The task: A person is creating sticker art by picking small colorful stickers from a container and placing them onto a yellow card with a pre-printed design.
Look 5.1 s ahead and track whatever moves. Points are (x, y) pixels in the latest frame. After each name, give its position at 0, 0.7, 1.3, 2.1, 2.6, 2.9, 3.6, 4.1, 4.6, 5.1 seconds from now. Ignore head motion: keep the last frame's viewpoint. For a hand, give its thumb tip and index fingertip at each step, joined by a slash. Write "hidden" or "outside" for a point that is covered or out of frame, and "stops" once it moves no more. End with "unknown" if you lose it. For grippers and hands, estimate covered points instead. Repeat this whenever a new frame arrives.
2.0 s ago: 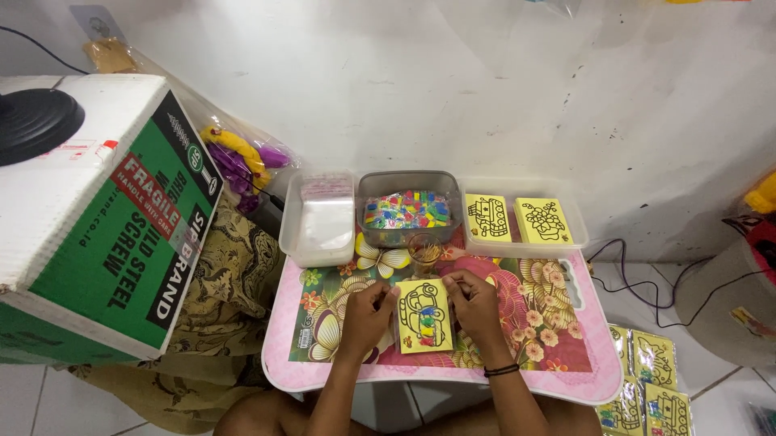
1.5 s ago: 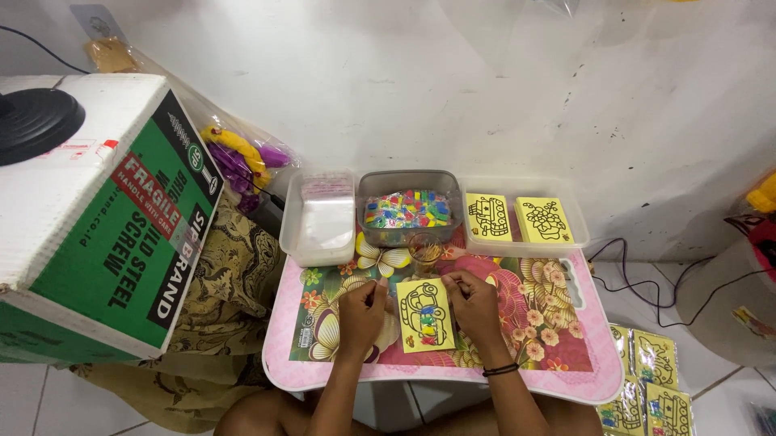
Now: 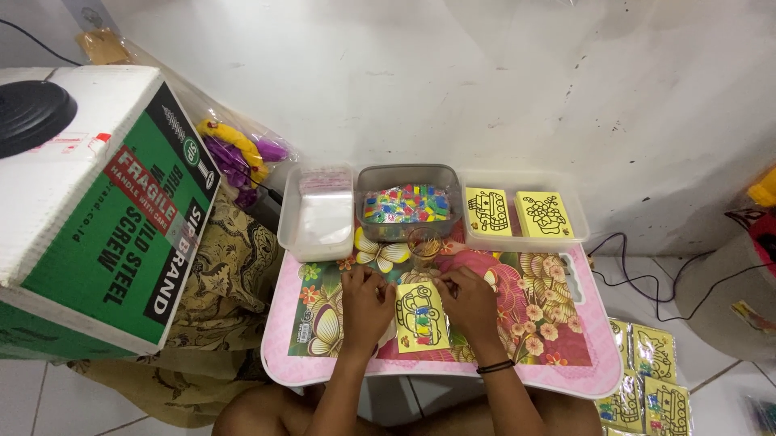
left hand: (393, 285)/(385, 301) (420, 313)/(419, 304) (420, 316)/(419, 304) (420, 319)/(424, 313) (430, 326)/(427, 320) (428, 327)/(432, 322) (427, 326)/(432, 315) (410, 298)/(404, 287) (408, 297)/(404, 282) (402, 287)/(406, 289)
right hand: (435, 285)/(439, 283) (437, 284)/(444, 280) (439, 327)/(425, 294) (456, 330)/(431, 296) (463, 333)/(438, 293) (459, 333)/(436, 295) (450, 331)/(432, 296) (447, 328)/(438, 286) (439, 289)/(446, 253) (441, 285)/(445, 258)

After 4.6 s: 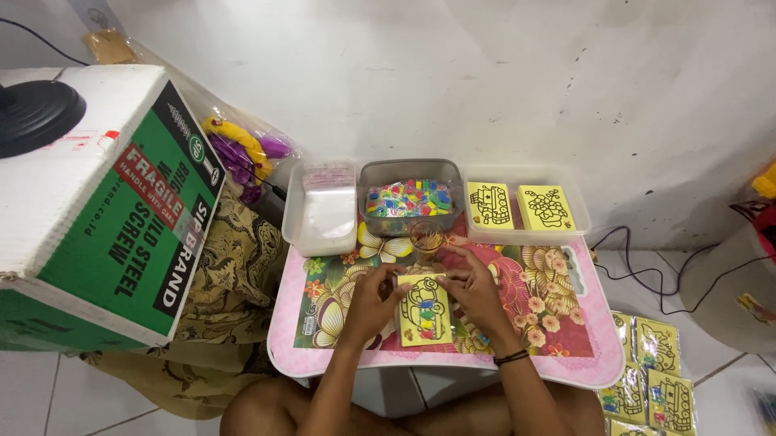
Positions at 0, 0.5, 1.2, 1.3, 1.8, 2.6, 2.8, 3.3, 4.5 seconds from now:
left hand: (410, 289)/(406, 275) (403, 279)/(408, 281) (413, 282)/(413, 282) (423, 296)/(422, 291) (420, 301)/(416, 283) (423, 304)/(411, 272) (423, 304)/(411, 271) (409, 291)/(400, 267) (413, 284)/(411, 266)
right hand: (441, 281)/(448, 245) (442, 277)/(446, 250) (444, 278)/(446, 268) (443, 278)/(442, 273) (438, 287)/(436, 270) (429, 294)/(434, 264) (428, 294)/(434, 263) (429, 294)/(442, 261) (460, 295)/(471, 258)

